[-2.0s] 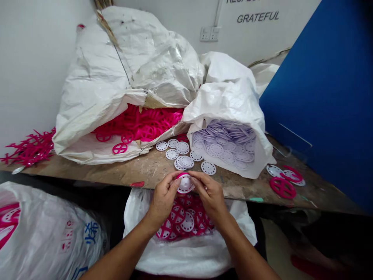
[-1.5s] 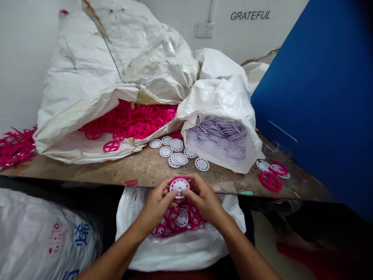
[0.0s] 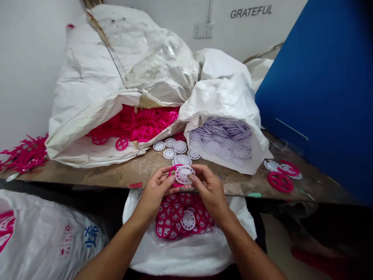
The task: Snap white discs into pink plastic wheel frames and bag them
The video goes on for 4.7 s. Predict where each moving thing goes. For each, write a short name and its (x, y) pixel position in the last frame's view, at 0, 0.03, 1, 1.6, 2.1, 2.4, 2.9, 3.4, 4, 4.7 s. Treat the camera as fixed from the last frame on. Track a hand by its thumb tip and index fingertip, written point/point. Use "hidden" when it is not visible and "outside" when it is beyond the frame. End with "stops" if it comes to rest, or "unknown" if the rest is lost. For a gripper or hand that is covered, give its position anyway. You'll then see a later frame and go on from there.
white perforated disc: (185, 174) (184, 177) (172, 204) hidden hidden hidden hidden hidden hidden hidden
pink wheel frame: (177, 175) (179, 173) (167, 201) hidden hidden hidden hidden hidden hidden hidden
white perforated disc: (184, 160) (184, 160) (184, 160) (193, 160) (189, 179) (187, 181) (187, 193) (184, 191) (177, 233) (177, 233)
pink wheel frame: (122, 144) (122, 144) (122, 144) (125, 144) (180, 184) (183, 177) (187, 185) (183, 187) (177, 231) (177, 231)
white perforated disc: (194, 154) (194, 154) (194, 154) (194, 154) (194, 154) (194, 154) (194, 154) (194, 154) (194, 158) (177, 175)
pink wheel frame: hidden hidden hidden hidden hidden hidden hidden hidden (128, 138) (174, 174)
left hand: (175, 176)/(174, 169) (177, 176)/(176, 169) (164, 201)/(169, 187) (127, 146)/(126, 141) (174, 187)/(181, 174) (181, 182)/(181, 172) (183, 189)/(188, 180) (183, 195)/(183, 185) (133, 138)/(133, 135) (169, 176)/(170, 171)
right hand: (192, 176)/(189, 169) (192, 177)/(188, 169) (184, 181)/(180, 173) (193, 161)/(195, 155) (193, 175)/(194, 180) (194, 183)/(193, 175) (193, 186)/(190, 186) (188, 196)/(186, 185) (196, 162)/(193, 158) (186, 175)/(183, 166)

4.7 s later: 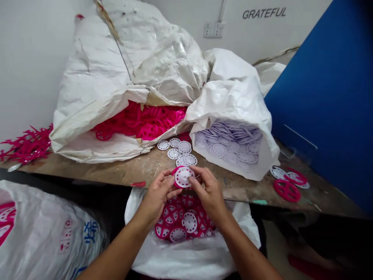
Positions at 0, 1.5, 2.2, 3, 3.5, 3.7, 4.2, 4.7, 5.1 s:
white perforated disc: (184, 177) (155, 225) hidden hidden hidden hidden hidden hidden hidden
pink wheel frame: (179, 175) (155, 225) hidden hidden hidden hidden hidden hidden hidden
white perforated disc: hidden (182, 162) (188, 179) (188, 192) (188, 198) (190, 204) (172, 217) (172, 217) hidden
pink wheel frame: hidden hidden (183, 177) (187, 183) (187, 193) (188, 200) (172, 217) (172, 217) hidden
white perforated disc: hidden hidden hidden hidden hidden hidden hidden (221, 157) (191, 182)
pink wheel frame: hidden hidden hidden hidden hidden hidden hidden (146, 142) (181, 185)
left hand: (176, 177)/(176, 172) (151, 133)/(151, 123) (182, 179)/(183, 173) (186, 191)/(188, 178) (187, 201)/(189, 191) (187, 207)/(193, 195) (137, 140)/(140, 136) (144, 144)/(145, 144) (181, 188)/(177, 175)
right hand: (193, 177)/(190, 167) (191, 161)/(189, 155) (196, 180)/(193, 169) (194, 184)/(187, 182) (192, 197)/(189, 191) (190, 196)/(188, 200) (215, 150)/(216, 144) (228, 152)/(225, 153) (200, 176)/(196, 180)

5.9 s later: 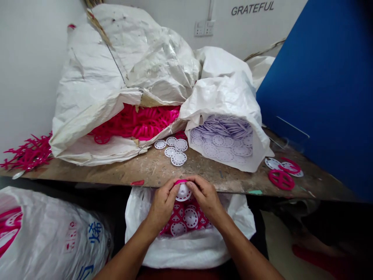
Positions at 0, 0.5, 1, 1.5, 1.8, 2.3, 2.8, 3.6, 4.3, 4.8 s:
white perforated disc: (183, 191) (181, 185) (172, 214) hidden hidden hidden hidden hidden hidden hidden
pink wheel frame: (182, 182) (181, 182) (172, 214) hidden hidden hidden hidden hidden hidden hidden
white perforated disc: hidden hidden hidden (220, 148) (204, 153) (177, 170) (182, 180) (174, 220) hidden hidden
pink wheel frame: hidden hidden hidden (134, 136) (143, 144) (175, 165) (180, 175) (174, 220) hidden hidden
white perforated disc: hidden hidden hidden (210, 155) (210, 155) hidden hidden (197, 173) (177, 184) (197, 180)
pink wheel frame: hidden hidden hidden hidden hidden hidden hidden (134, 136) (166, 169) (185, 189)
left hand: (180, 184)/(185, 178) (181, 189)/(180, 181) (161, 174)/(164, 165) (134, 131)/(133, 130) (135, 143)/(137, 143) (169, 168)/(170, 163) (180, 185)/(179, 172) (138, 136)/(139, 134) (158, 170)/(159, 166) (181, 183)/(184, 176)
right hand: (188, 183)/(183, 182) (185, 189)/(182, 180) (218, 142)/(217, 138) (219, 145)/(220, 142) (204, 152)/(207, 149) (183, 168)/(180, 161) (189, 177)/(185, 172) (194, 177)/(195, 167) (183, 184)/(181, 182) (199, 177)/(200, 178)

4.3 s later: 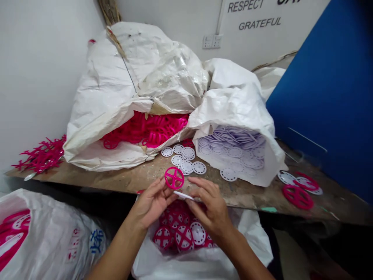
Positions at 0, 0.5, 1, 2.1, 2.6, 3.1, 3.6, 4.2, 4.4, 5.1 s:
white perforated disc: (184, 195) (206, 192) (191, 200) (174, 224) (174, 224) (174, 224) (174, 224) hidden hidden hidden
pink wheel frame: (174, 178) (194, 201) (190, 192) (170, 221) (170, 221) hidden hidden hidden hidden hidden
white perforated disc: (228, 174) (228, 174) (228, 174) (225, 173) (235, 174) (196, 189) (190, 199) (187, 211) (180, 216) (180, 216)
pink wheel frame: hidden hidden hidden hidden (156, 156) (184, 192) (188, 191) (187, 206) (180, 213) (180, 213)
left hand: (167, 180)/(168, 176) (191, 196)/(193, 188) (188, 198)/(190, 190) (148, 153)/(150, 150) (153, 162)/(157, 161) (186, 203)/(185, 191) (187, 196)/(189, 189) (187, 216)/(189, 206) (171, 209)/(174, 194) (146, 145)/(143, 145)
right hand: (194, 197)/(191, 195) (211, 191)/(210, 190) (202, 195)/(195, 190) (226, 178)/(226, 169) (239, 175)/(237, 174) (202, 185)/(202, 187) (198, 195)/(192, 189) (194, 210)/(191, 201) (198, 185)/(196, 177) (203, 171)/(202, 164)

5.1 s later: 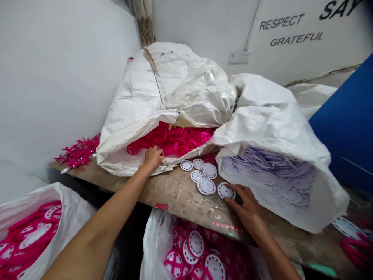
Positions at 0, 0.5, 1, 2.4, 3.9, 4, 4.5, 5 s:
white perforated disc: (226, 191) (216, 213) (219, 225) (200, 252) hidden hidden hidden hidden
pink wheel frame: hidden (209, 213) (217, 216) (200, 249) hidden hidden hidden hidden
white perforated disc: hidden hidden hidden (238, 204) (210, 241) (197, 256) hidden hidden
pink wheel frame: hidden hidden hidden (197, 187) (208, 236) (200, 255) hidden hidden
left hand: (166, 156)/(164, 156) (203, 211)/(202, 204) (217, 231)/(215, 213) (187, 197)/(194, 193) (203, 235)/(203, 215) (184, 205)/(186, 190) (172, 157)/(172, 156) (193, 197)/(190, 192)
right hand: (227, 195)/(226, 186) (223, 218)/(221, 204) (230, 221)/(221, 213) (245, 205)/(242, 208) (254, 212)/(248, 198) (273, 192)/(276, 183) (235, 193)/(232, 186) (252, 207)/(249, 201)

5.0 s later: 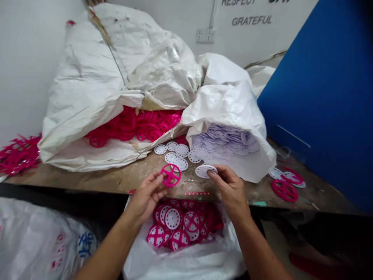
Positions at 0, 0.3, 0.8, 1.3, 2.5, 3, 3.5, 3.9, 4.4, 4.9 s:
white perforated disc: (206, 171) (188, 191) (189, 202) (185, 201) (178, 238) (178, 238) (178, 238) hidden hidden hidden
pink wheel frame: (171, 175) (183, 195) (187, 193) (185, 196) (178, 238) (178, 238) (178, 238) hidden hidden hidden
white perforated disc: hidden (209, 172) (209, 172) (209, 172) (193, 168) (192, 190) (189, 204) (188, 204) (165, 221) (165, 221)
pink wheel frame: hidden hidden hidden hidden (150, 158) (187, 189) (187, 194) (188, 198) (164, 220) (164, 220)
white perforated disc: hidden (224, 177) (224, 177) (224, 177) (224, 177) (224, 177) (224, 177) (224, 177) (216, 172) (216, 173)
left hand: (162, 175)/(160, 172) (178, 193)/(179, 187) (187, 204)/(189, 192) (186, 208)/(186, 199) (154, 165)/(151, 163) (186, 195)/(184, 183) (185, 201)/(187, 189) (187, 208)/(187, 199) (145, 152)/(149, 148) (138, 146)/(141, 146)
right hand: (210, 173)/(209, 168) (200, 200)/(189, 197) (197, 194)/(189, 193) (192, 204)/(190, 194) (193, 167)/(197, 169) (198, 189)/(196, 181) (196, 194)/(190, 191) (191, 210)/(189, 199) (218, 175)/(218, 167) (219, 172)/(220, 164)

